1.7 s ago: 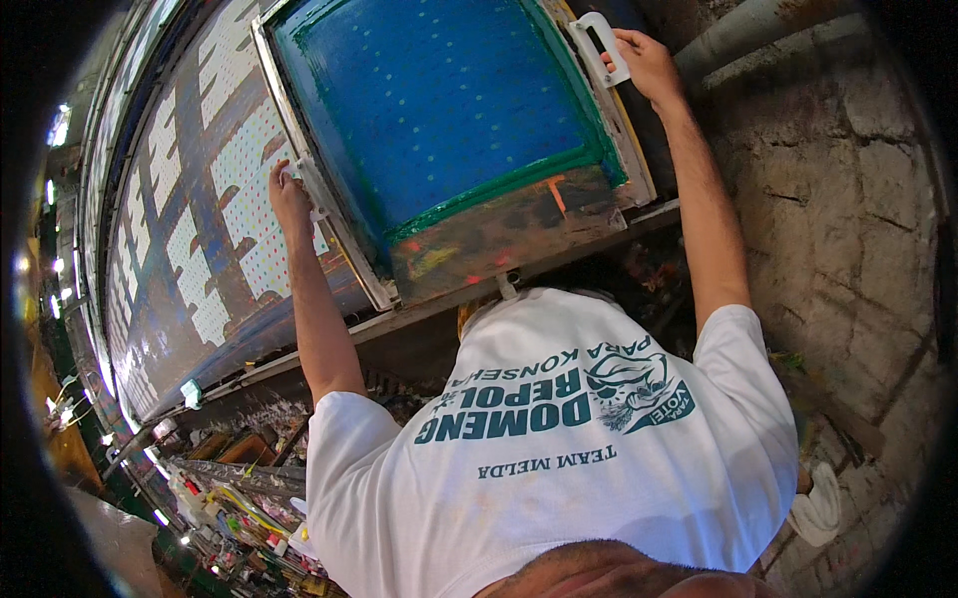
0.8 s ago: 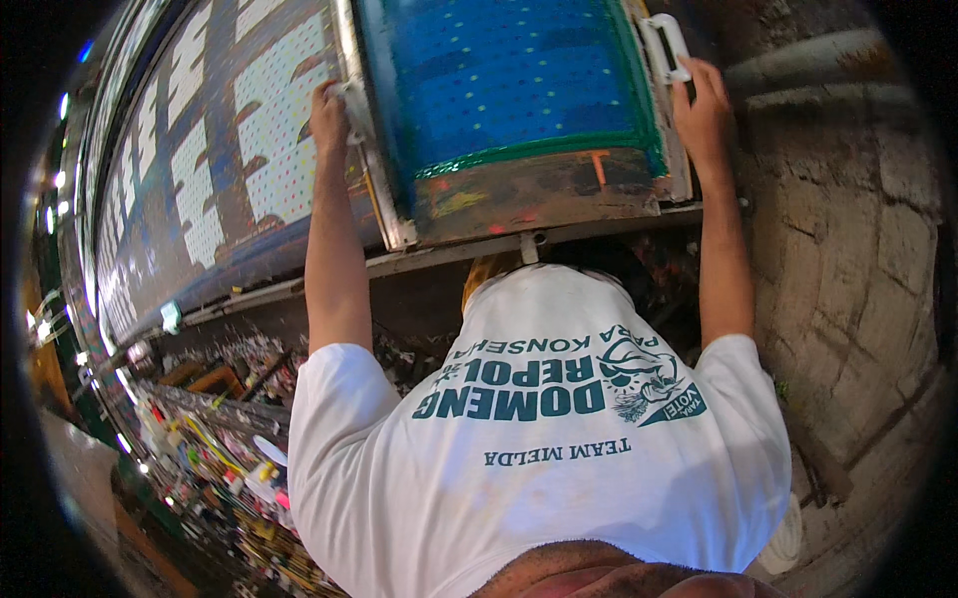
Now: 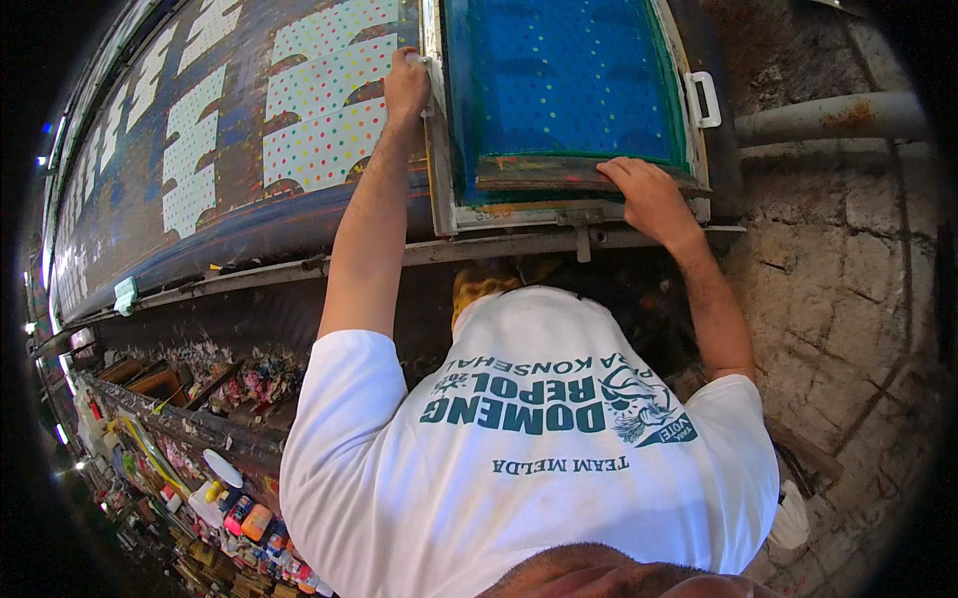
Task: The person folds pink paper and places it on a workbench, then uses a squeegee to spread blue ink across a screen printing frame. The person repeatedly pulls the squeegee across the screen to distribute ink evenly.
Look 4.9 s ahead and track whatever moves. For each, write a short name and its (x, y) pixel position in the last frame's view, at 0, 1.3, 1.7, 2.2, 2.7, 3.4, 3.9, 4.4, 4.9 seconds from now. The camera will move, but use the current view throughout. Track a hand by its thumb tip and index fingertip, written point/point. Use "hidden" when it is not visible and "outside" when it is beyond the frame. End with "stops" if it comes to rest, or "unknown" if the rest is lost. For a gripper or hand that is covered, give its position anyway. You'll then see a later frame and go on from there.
paint-stained wooden squeegee: (590, 175) outside outside outside outside (620, 63) (620, 106) (590, 190) (594, 158)
left hand: (413, 61)/(409, 48) (403, 75)/(403, 65) (401, 78)/(399, 67) (398, 83)/(398, 73) (405, 75)/(407, 64) (414, 67)/(415, 56) stops
right hand: (633, 193)/(608, 167) outside outside outside outside (622, 66)/(627, 63) (624, 114)/(628, 104) (618, 196)/(601, 172) (622, 152)/(597, 136)

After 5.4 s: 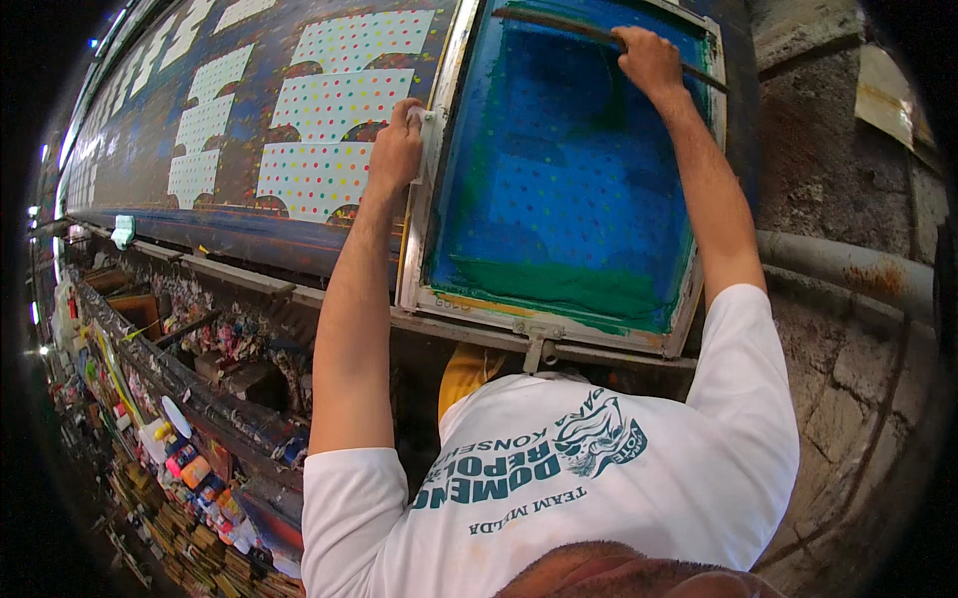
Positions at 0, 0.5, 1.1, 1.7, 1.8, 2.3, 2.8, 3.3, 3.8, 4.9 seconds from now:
screen printing frame with blue mesh and white handles: (572, 161) (569, 170) (574, 161) (583, 165) (578, 162) (582, 166) (556, 151) (591, 168) (593, 156) (579, 349)
paint-stained wooden squeegee: (614, 42) (600, 120) (571, 241) (576, 285) (577, 282) (568, 300) (561, 308) (553, 311) (556, 320) (661, 434)
left hand: (416, 116)/(416, 104) (415, 116)/(413, 105) (421, 110)/(422, 94) (428, 100)/(428, 85) (429, 100)/(429, 85) (420, 104)/(422, 86) (398, 100)/(402, 82) (397, 112)/(399, 96) (393, 110)/(396, 94) (411, 513)/(398, 494)
right hand: (629, 49)/(615, 28) (617, 11)/(612, 7) (595, 243)/(583, 229) (604, 295)/(588, 268) (610, 296)/(593, 267) (582, 307)/(579, 291) (552, 331)/(551, 305) (711, 264)/(720, 250) (730, 217)/(719, 207) (718, 264)/(691, 206)

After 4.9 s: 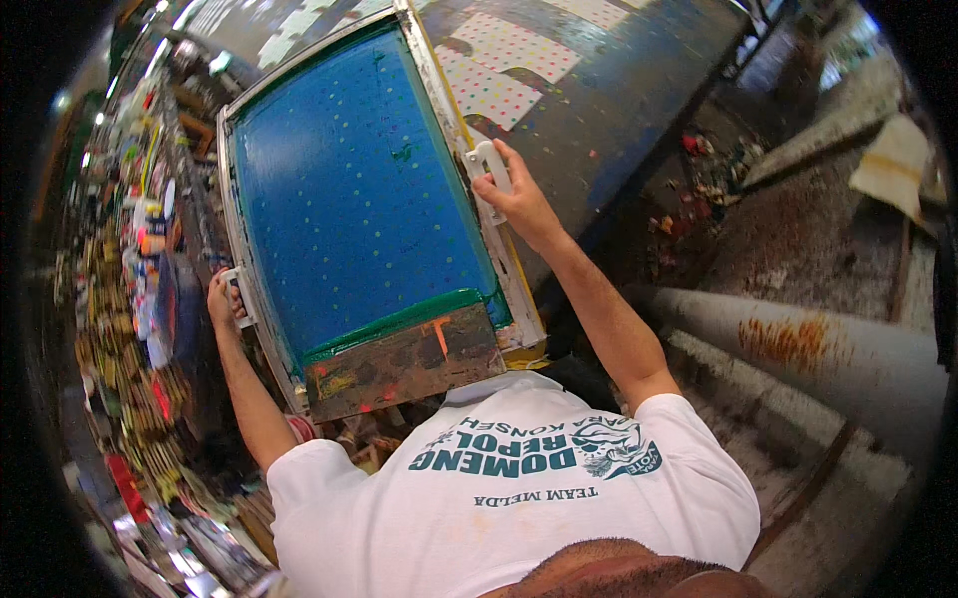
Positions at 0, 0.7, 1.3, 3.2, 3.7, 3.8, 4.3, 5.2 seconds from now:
screen printing frame with blue mesh and white handles: (356, 209) (355, 192) (431, 82) outside outside outside outside outside
paint-stained wooden squeegee: (404, 363) (442, 321) (539, 215) (750, 13) (752, 16) (744, 12) outside outside
left hand: (221, 276)/(227, 265) (252, 316)/(257, 316) (274, 233)/(281, 234) (705, 43)/(681, 43) (816, 130)/(809, 144) (809, 132)/(803, 148) (723, 85)/(717, 99) (700, 75)/(695, 86)
right hand: (476, 176)/(499, 141) (437, 107)/(454, 92) (553, 12)/(549, 18) outside outside outside outside outside

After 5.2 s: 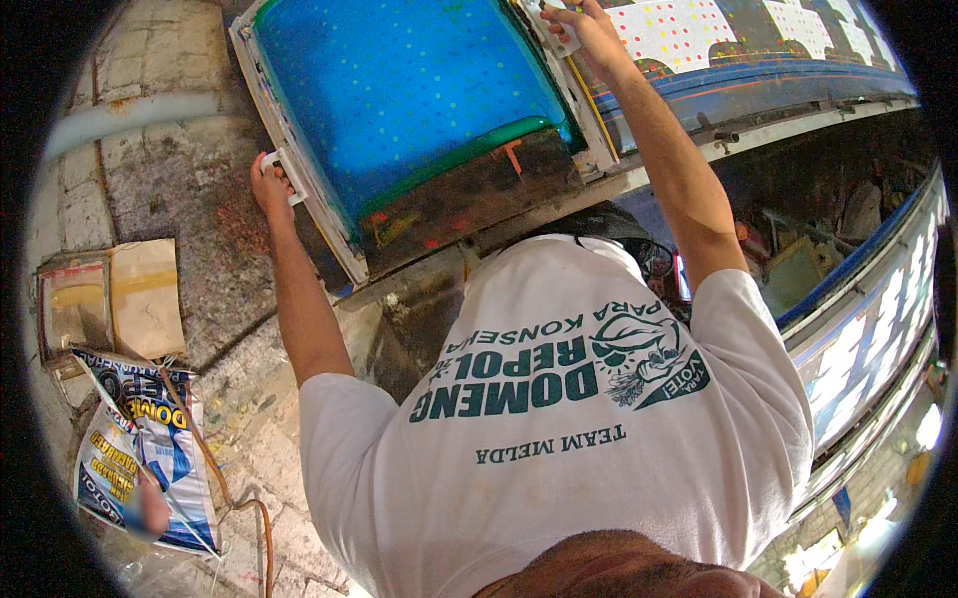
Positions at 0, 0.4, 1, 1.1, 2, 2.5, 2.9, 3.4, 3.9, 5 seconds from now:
screen printing frame with blue mesh and white handles: (412, 82) (422, 88) (430, 74) (425, 73) (413, 89) (415, 91) (410, 87) (416, 86) stops
paint-stained wooden squeegee: (470, 194) (469, 195) (466, 198) (468, 198) (470, 176) (466, 164) (397, 48) outside (373, 7) (472, 168)
left hand: (268, 164)/(265, 153) (276, 163)/(274, 151) (284, 152)/(285, 144) (286, 148)/(284, 140) (298, 141)/(288, 136) (302, 141)/(293, 134) (298, 152)/(291, 145) (294, 162)/(291, 154) (290, 158)/(289, 151) (298, 143)/(290, 133)
right hand: (552, 12)/outside (549, 20)/(552, 4) (503, 229)/(477, 200) (506, 221)/(474, 195) (506, 174)/(464, 157) (495, 159)/(456, 145) (403, 44)/(399, 40) outside (370, 3)/outside (482, 167)/(469, 157)

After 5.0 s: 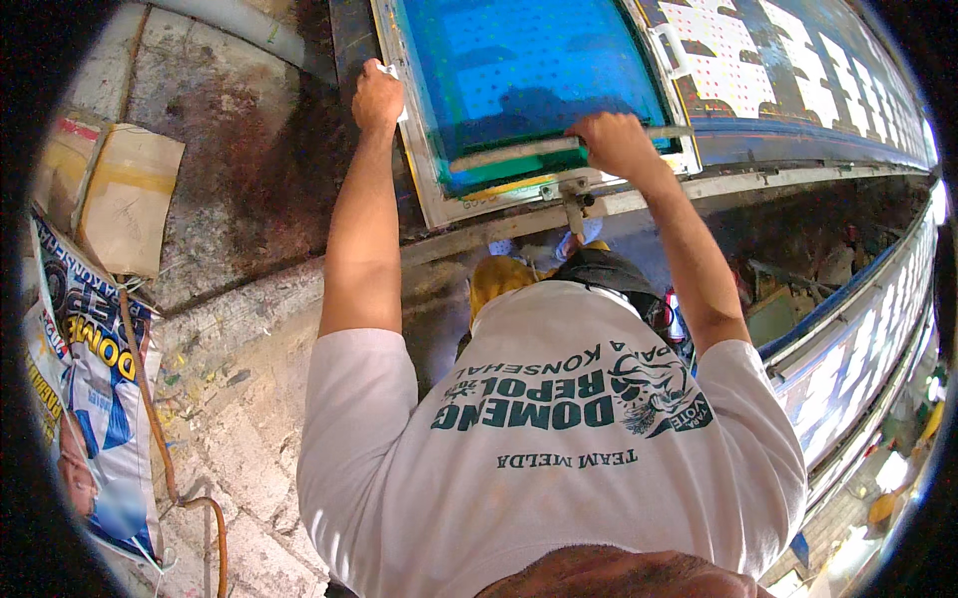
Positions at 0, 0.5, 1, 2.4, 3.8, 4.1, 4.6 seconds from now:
screen printing frame with blue mesh and white handles: (527, 63) (512, 58) (500, 69) (664, 40) (689, 67) (700, 65) (706, 58)
paint-stained wooden squeegee: (572, 147) (570, 172) (567, 175) (724, 133) (750, 150) (748, 152) (754, 139)
left hand: (384, 75)/(374, 65) (360, 80)/(357, 74) (344, 88)/(341, 79) (479, 3)/outside (584, 28)/(572, 22) (596, 26)/(584, 20) (605, 24)/(591, 17)
right hand: (588, 145)/(576, 134) (604, 201)/(581, 169) (695, 85)/(695, 69) (763, 49)/(756, 34) (781, 142)/(777, 122) (772, 172)/(756, 150) (773, 149)/(756, 125)

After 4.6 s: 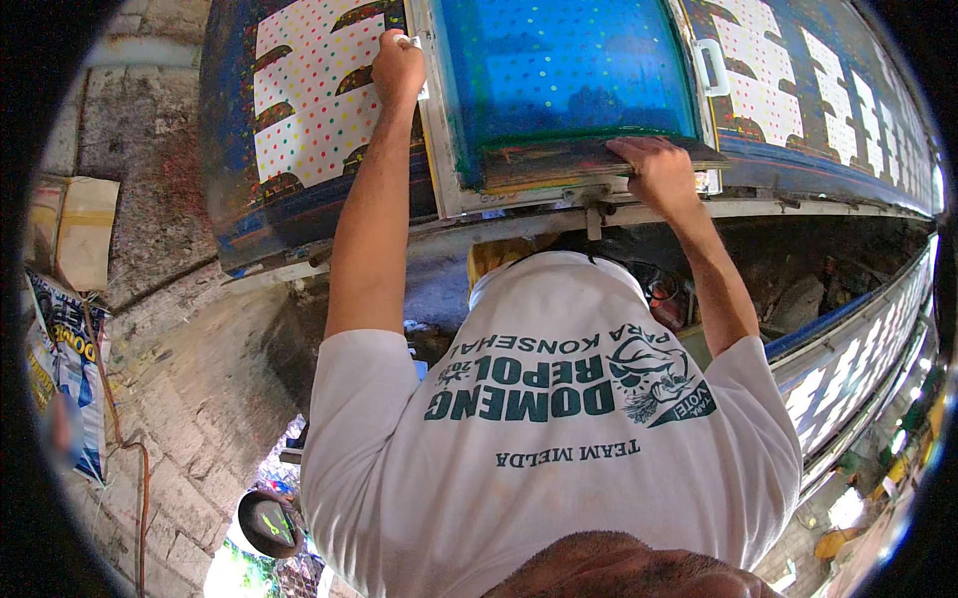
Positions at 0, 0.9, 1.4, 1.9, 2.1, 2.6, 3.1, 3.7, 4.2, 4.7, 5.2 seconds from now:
screen printing frame with blue mesh and white handles: (563, 52) (557, 44) (552, 58) (554, 50) (554, 43) (559, 32) (548, 38) (525, 47) (569, 38) (657, 22) (753, 72)
paint-stained wooden squeegee: (602, 161) outside outside (560, 5) (581, 74) (594, 126) (592, 174) (597, 175) (595, 177) (699, 151) (783, 175)
left hand: (403, 40)/(397, 32) (397, 51)/(391, 47) (387, 58)/(384, 51) (392, 49)/(388, 44) (400, 45)/(394, 39) (399, 38)/(395, 30) (385, 42)/(380, 37) (362, 54)/(359, 53) (355, 64)/(353, 58) outside (630, 15)/outside
right hand: (641, 174)/(612, 141) outside outside (577, 8)/(574, 2) (605, 80)/(587, 67) (614, 132)/(605, 124) (609, 192)/(597, 164) (714, 106)/(710, 95) (708, 77)/(695, 69) (775, 80)/(763, 66) (825, 114)/(817, 104)

